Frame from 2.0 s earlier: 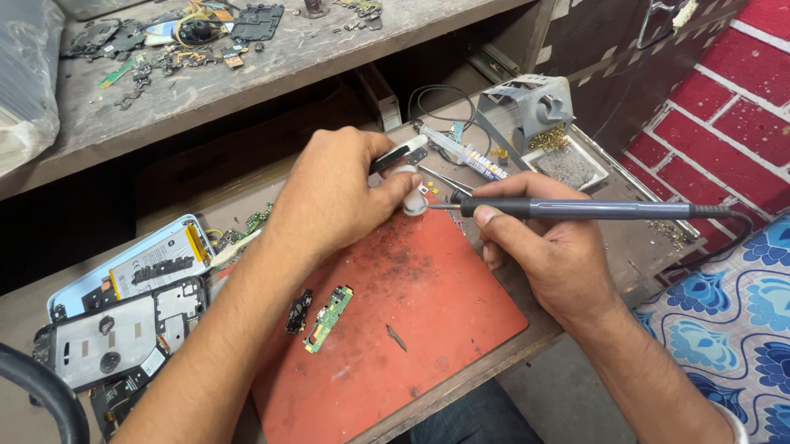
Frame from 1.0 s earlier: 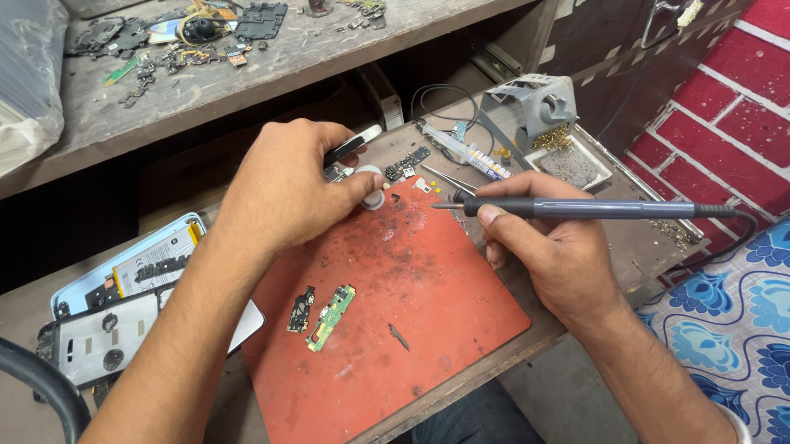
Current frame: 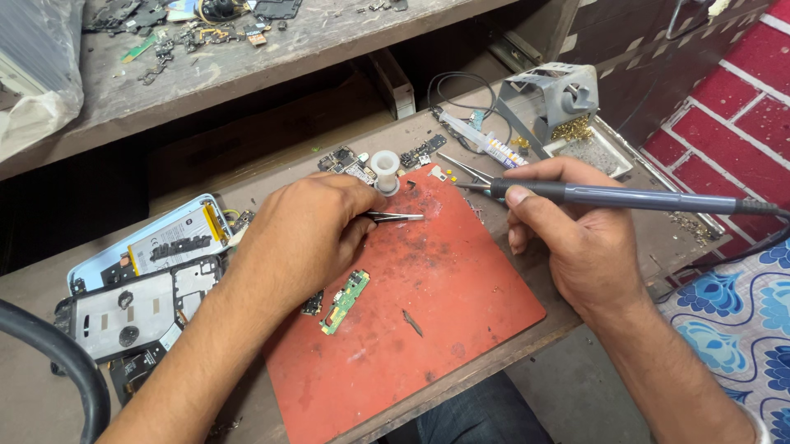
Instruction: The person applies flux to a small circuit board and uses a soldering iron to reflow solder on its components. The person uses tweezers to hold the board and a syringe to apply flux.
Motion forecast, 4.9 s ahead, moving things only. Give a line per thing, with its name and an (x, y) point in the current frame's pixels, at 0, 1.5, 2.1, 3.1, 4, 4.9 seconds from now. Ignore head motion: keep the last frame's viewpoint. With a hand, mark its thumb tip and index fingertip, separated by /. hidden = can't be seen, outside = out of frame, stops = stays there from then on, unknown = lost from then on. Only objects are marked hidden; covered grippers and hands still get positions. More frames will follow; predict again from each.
blue-grey soldering iron: (611, 197) (604, 197) (605, 196) (603, 198) (605, 198) (698, 207)
small green circuit board: (344, 301) (393, 260) (407, 251) (376, 261) (382, 257) hidden
flux paste syringe: (479, 138) (479, 138) (479, 138) (479, 138) (479, 138) (540, 173)
left hand: (367, 223)/(382, 203) (380, 265)/(384, 240) (394, 261)/(388, 258) (371, 271)/(373, 237) (381, 272)/(377, 243) (505, 160)/(530, 155)
right hand: (514, 195)/(507, 184) (510, 197)/(503, 186) (509, 197)/(503, 186) (507, 200)/(501, 187) (509, 200)/(503, 188) (612, 165)/(608, 150)

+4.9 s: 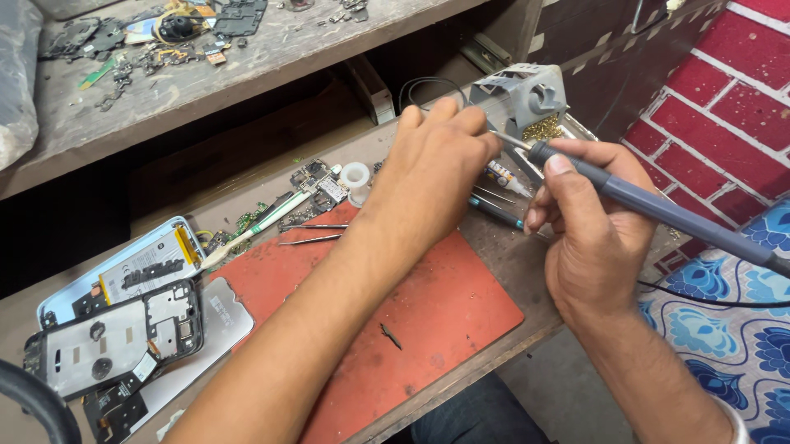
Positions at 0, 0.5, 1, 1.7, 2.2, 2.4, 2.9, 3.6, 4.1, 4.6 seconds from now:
blue-grey soldering iron: (642, 201) (701, 213) (670, 200) (659, 197) (648, 197) (645, 196) (623, 189) (500, 234) (486, 241) (485, 242)
flux paste syringe: (501, 174) (496, 160) (394, 215) (368, 194) (405, 137) (419, 137) (375, 141) (246, 218) (251, 228) (253, 228)
left hand: (462, 164)/(486, 158) (461, 154)/(481, 143) (342, 226)/(372, 191) (369, 198)/(371, 134) (433, 119)/(396, 3) (462, 148)/(403, 3) (402, 166)/(330, 39) (269, 240)/(158, 157) (273, 245)/(174, 171) (273, 243)/(176, 170)
right hand: (559, 165)/(555, 150) (682, 159)/(670, 132) (641, 149)/(623, 128) (625, 150)/(605, 131) (610, 152)/(588, 133) (607, 152)/(586, 131) (576, 151)/(559, 125) (408, 257)/(401, 241) (398, 263)/(395, 254) (397, 265)/(394, 255)

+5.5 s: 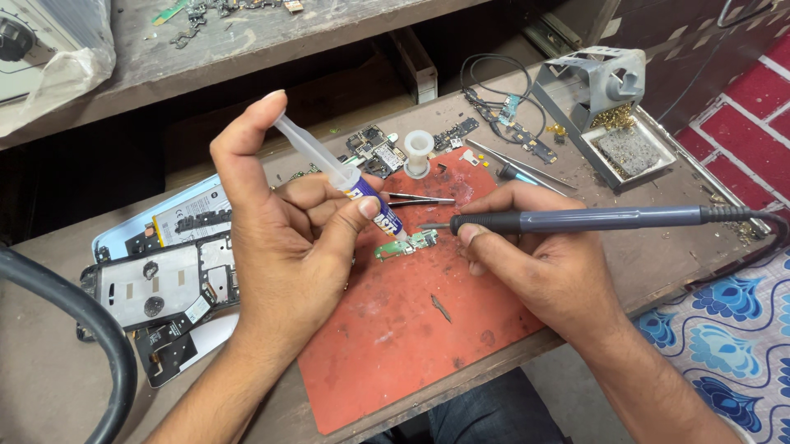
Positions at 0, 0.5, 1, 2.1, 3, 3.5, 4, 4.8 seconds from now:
left hand: (359, 202)/(279, 110) (366, 202)/(296, 105) (365, 197)/(290, 102) (363, 192)/(281, 93) (353, 192)/(280, 99) (352, 193)/(280, 99) (342, 198)/(263, 107) (340, 194)/(264, 99)

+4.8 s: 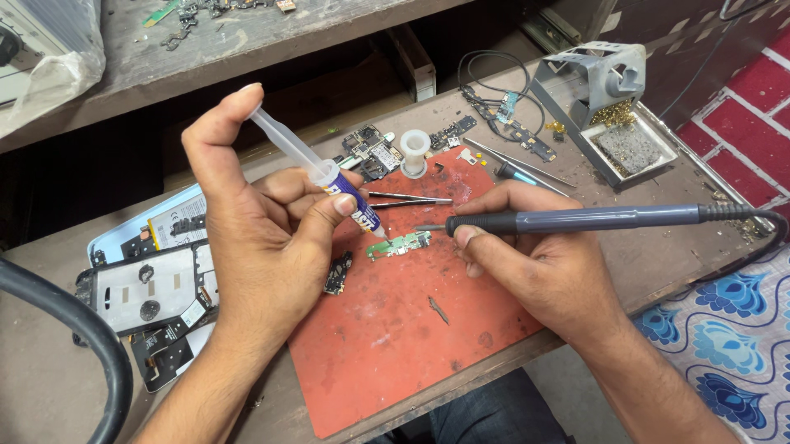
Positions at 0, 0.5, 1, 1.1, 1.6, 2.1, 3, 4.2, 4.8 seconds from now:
blue-grey soldering iron: (567, 221) (565, 220) (565, 219) (565, 219) (566, 218) (568, 217) (578, 215) (539, 250) (517, 266)
flux paste syringe: (323, 173) (320, 172) (322, 171) (322, 170) (322, 169) (320, 169) (368, 158) (367, 159) (360, 157)
left hand: (333, 197)/(254, 102) (327, 200)/(251, 108) (335, 193)/(252, 98) (336, 193)/(254, 97) (338, 197)/(250, 101) (338, 188)/(247, 90) (379, 175)/(311, 68) (376, 179)/(306, 79) (368, 185)/(300, 84)
right hand: (465, 235)/(462, 226) (465, 236)/(462, 227) (464, 236)/(461, 226) (465, 237)/(462, 226) (465, 234)/(462, 225) (467, 233)/(464, 224) (482, 211)/(480, 201) (471, 210)/(454, 200) (462, 231)/(438, 209)

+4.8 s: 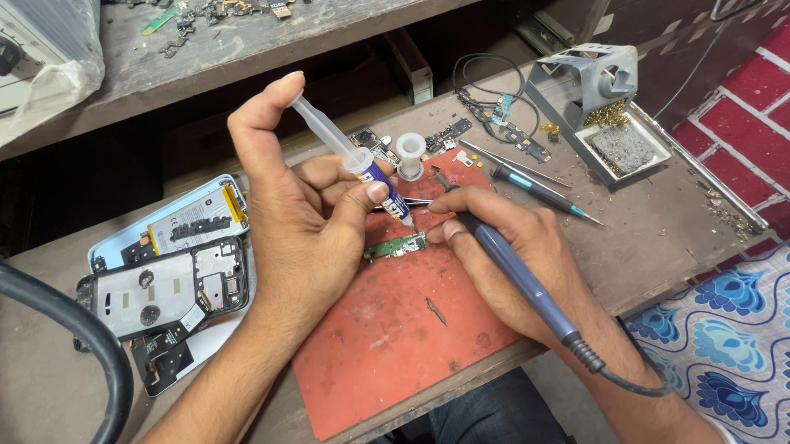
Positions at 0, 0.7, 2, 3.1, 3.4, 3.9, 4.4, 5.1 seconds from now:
blue-grey soldering iron: (512, 266) (512, 266) (511, 265) (548, 236) (544, 245) (546, 243) (548, 243) (529, 250)
flux paste syringe: (357, 160) (360, 162) (358, 162) (320, 165) (306, 180) (325, 180) (323, 179) (358, 173)
left hand: (365, 188)/(297, 90) (368, 184)/(301, 88) (362, 184)/(300, 87) (333, 188)/(246, 81) (318, 201)/(234, 109) (336, 201)/(259, 108) (339, 200)/(255, 104) (363, 193)/(299, 96)
right hand: (458, 232)/(434, 211) (460, 233)/(435, 209) (458, 232)/(436, 210) (473, 208)/(452, 188) (455, 235)/(443, 204) (458, 225)/(447, 198) (462, 221)/(452, 196) (454, 221)/(434, 194)

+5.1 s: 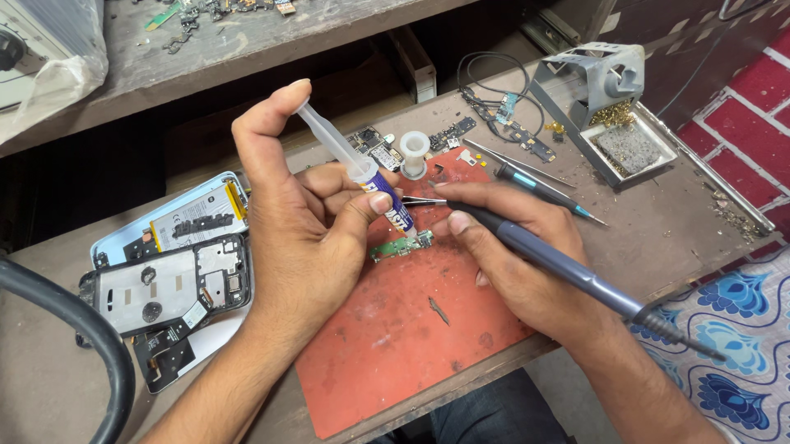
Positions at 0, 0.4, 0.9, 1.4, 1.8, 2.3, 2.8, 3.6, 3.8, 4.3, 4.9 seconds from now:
flux paste syringe: (362, 169) (360, 165) (359, 165) (357, 163) (358, 163) (374, 167) stops
left hand: (366, 190)/(303, 91) (372, 185)/(302, 83) (370, 188)/(300, 88) (368, 188)/(298, 87) (367, 190)/(298, 90) (384, 190)/(316, 90) (377, 189)/(321, 91) (381, 188)/(326, 86) (378, 182)/(324, 77) (373, 192)/(326, 86) (374, 190)/(328, 81)
right hand: (457, 219)/(438, 192) (443, 230)/(430, 203) (445, 234)/(435, 209) (445, 234)/(431, 202) (449, 233)/(430, 205) (457, 216)/(438, 190) (447, 227)/(432, 195) (451, 221)/(434, 190) (447, 223)/(433, 192) (455, 220)/(434, 186) (456, 220)/(436, 191)

